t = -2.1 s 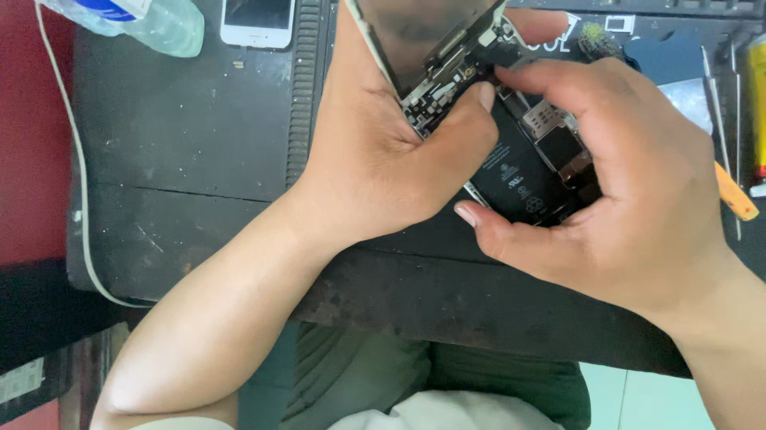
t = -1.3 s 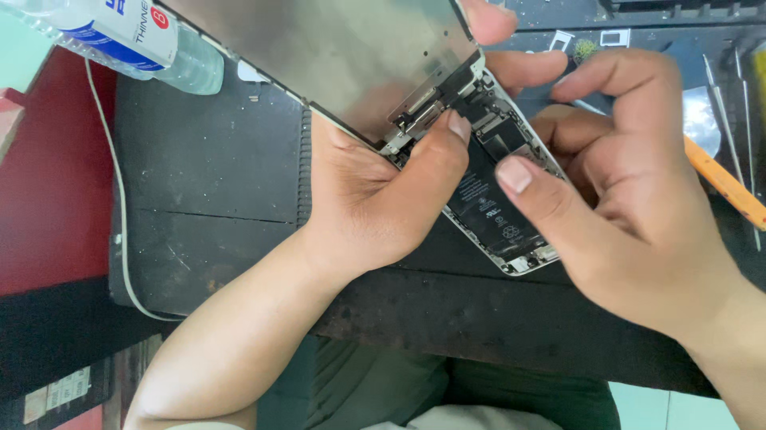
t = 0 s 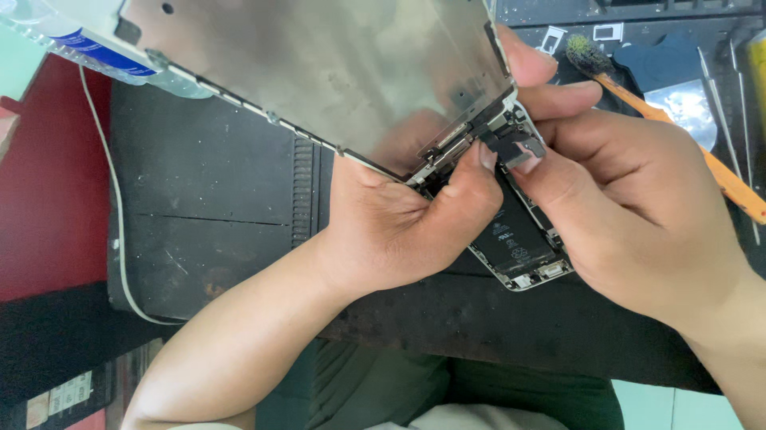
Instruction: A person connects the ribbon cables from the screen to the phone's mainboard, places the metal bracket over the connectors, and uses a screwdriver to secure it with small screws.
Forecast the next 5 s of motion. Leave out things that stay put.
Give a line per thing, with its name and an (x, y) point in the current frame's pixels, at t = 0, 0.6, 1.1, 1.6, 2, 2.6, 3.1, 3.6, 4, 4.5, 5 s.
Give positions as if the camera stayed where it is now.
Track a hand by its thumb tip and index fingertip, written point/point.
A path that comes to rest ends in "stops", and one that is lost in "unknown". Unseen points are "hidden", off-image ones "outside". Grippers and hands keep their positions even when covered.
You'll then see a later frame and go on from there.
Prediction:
opened white iPhone with raised screen: (497, 179) (487, 178) (493, 184) (488, 192) (500, 199) (476, 181) (457, 161) (454, 165) (449, 170) (447, 160) (459, 153)
left hand: (494, 143)/(558, 92) (473, 163)/(528, 101) (446, 161)/(522, 109) (411, 174)/(514, 116) (416, 214)/(490, 114) (375, 216)/(502, 107) (329, 91)/(450, 59) (352, 135)/(389, 77) (365, 146)/(401, 83) (322, 105)/(476, 30) (322, 61)/(495, 11)
right hand: (521, 154)/(531, 212) (527, 152)/(527, 208) (525, 153)/(511, 195) (517, 163)/(474, 143) (516, 170)/(495, 181) (494, 148)/(472, 175) (472, 141)/(453, 162) (483, 146)/(485, 181) (484, 155)/(521, 184) (471, 137)/(486, 189) (478, 135)/(499, 175)

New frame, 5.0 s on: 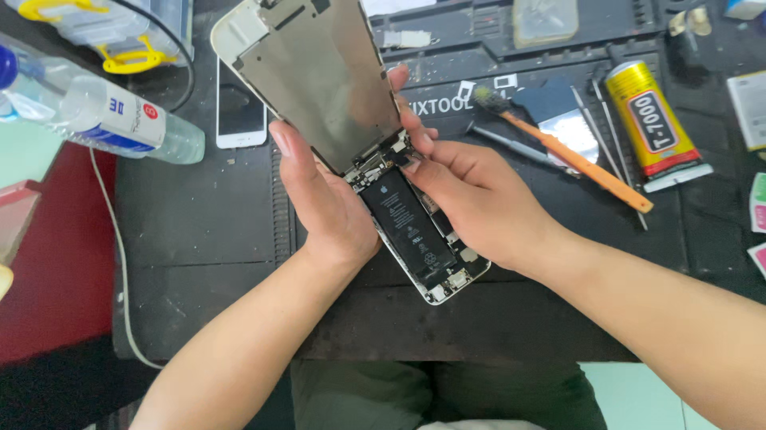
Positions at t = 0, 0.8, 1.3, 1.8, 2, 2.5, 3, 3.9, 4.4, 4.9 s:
opened white iPhone with raised screen: (393, 185) (373, 187) (372, 192) (370, 192) (371, 191) (369, 191) (369, 189) (371, 197) (372, 196) (377, 198)
left hand: (274, 135)/(399, 85) (249, 109)/(388, 76) (266, 116)/(384, 80) (265, 116)/(377, 84) (268, 112)/(375, 83) (268, 108)/(375, 82) (260, 109)/(370, 77) (245, 91)/(379, 83) (247, 91)/(385, 80) (263, 92)/(392, 87)
right hand: (412, 169)/(432, 198) (460, 242)/(434, 148) (447, 282)/(423, 163) (435, 282)/(415, 165) (431, 275)/(421, 164) (429, 276)/(412, 166) (432, 310)/(412, 166) (422, 175)/(419, 172) (414, 189)/(421, 171) (424, 182)/(422, 176)

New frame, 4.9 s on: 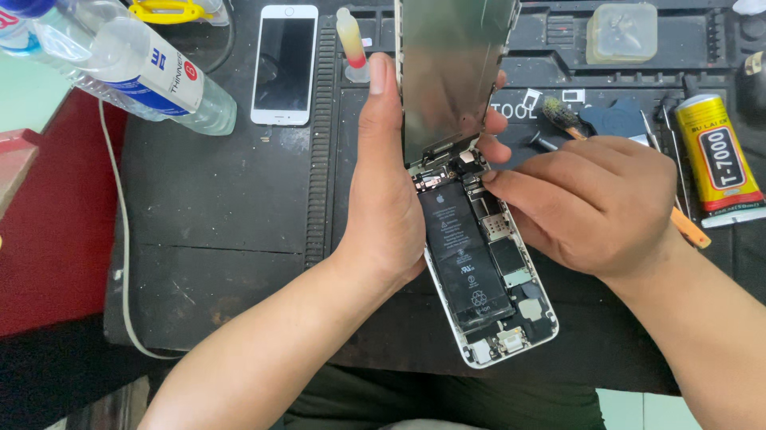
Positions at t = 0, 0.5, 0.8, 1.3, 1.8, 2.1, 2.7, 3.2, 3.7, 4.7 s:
left hand: (370, 73)/(498, 88) (370, 74)/(500, 86) (378, 79)/(503, 91) (365, 80)/(484, 90) (367, 90)/(488, 88) (396, 94)/(503, 95) (384, 82)/(504, 88) (369, 83)/(504, 90) (368, 84)/(499, 90) (388, 96)/(504, 132)
right hand: (504, 194)/(497, 186) (498, 202)/(500, 185) (499, 198)/(500, 186) (510, 192)/(493, 181) (510, 179)/(501, 183) (508, 181)/(501, 182) (496, 187)/(501, 181) (520, 190)/(502, 191) (506, 170)/(511, 182) (515, 178)/(508, 195)

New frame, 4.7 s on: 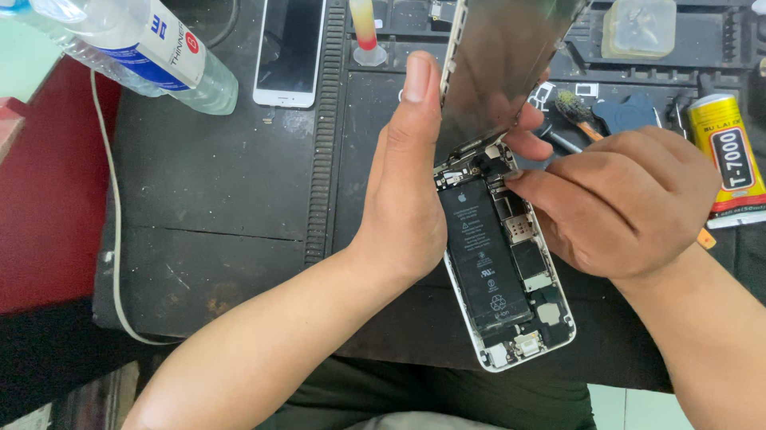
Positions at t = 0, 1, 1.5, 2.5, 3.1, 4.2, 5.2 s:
left hand: (412, 75)/(526, 120) (399, 86)/(528, 113) (405, 92)/(524, 114) (385, 99)/(521, 106) (449, 128)/(528, 100) (460, 123)/(538, 95) (455, 111)/(533, 113)
right hand: (529, 170)/(520, 187) (537, 184)/(516, 177) (523, 166)/(512, 179) (538, 175)/(511, 177) (529, 173)/(512, 171) (519, 156)/(546, 190) (515, 162)/(518, 188)

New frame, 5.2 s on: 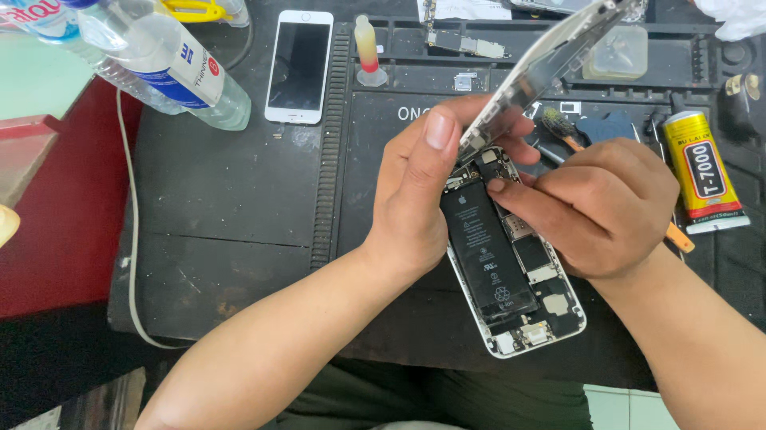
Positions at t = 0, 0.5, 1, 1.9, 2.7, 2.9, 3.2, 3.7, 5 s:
opened white iPhone with raised screen: (481, 209) (484, 210) (487, 211) (493, 202) (487, 184) (486, 187) (485, 187) (488, 194) (485, 225)
left hand: (445, 128)/(515, 129) (442, 136)/(518, 133) (452, 142)/(522, 130) (469, 161)/(519, 112) (407, 108)/(522, 106) (404, 113)/(517, 106) (405, 117)/(520, 121) (416, 150)/(523, 123) (435, 245)/(461, 159)
right hand: (504, 174)/(506, 197) (508, 165)/(506, 184) (510, 171)/(503, 187) (517, 167)/(483, 194) (501, 165)/(509, 196) (495, 169)/(480, 183) (496, 170)/(470, 173) (490, 170)/(513, 197) (493, 185)/(483, 173)

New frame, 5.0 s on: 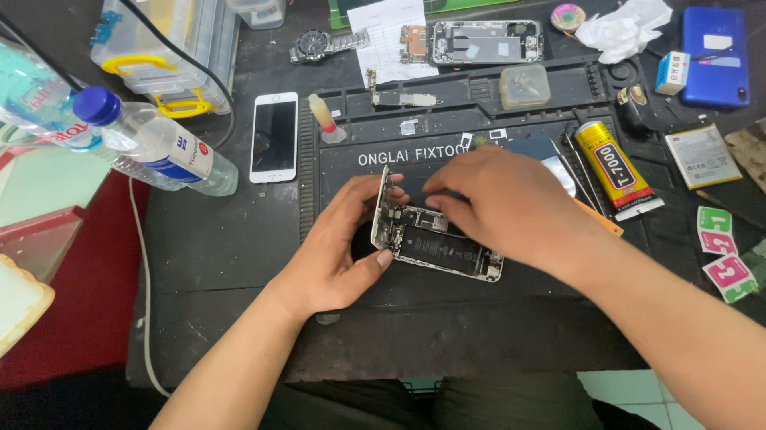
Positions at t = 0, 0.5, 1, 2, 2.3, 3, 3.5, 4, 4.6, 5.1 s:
opened white iPhone with raised screen: (425, 239) (424, 235) (420, 241) (418, 245) (418, 244) (428, 242) (427, 245) (418, 247) (412, 249) (406, 251)
small metal connector bracket: (408, 127) (408, 127) (408, 127) hidden hidden (454, 162) (435, 184) (434, 226) (403, 222) (402, 221)
left hand: (387, 261)/(398, 190) (388, 260)/(392, 191) (397, 274)/(392, 201) (394, 281)/(391, 219) (396, 281)/(393, 218) (399, 282)/(398, 215) (400, 285)/(399, 219) (397, 286)/(395, 216) (403, 281)/(400, 205) (403, 288)/(397, 216)

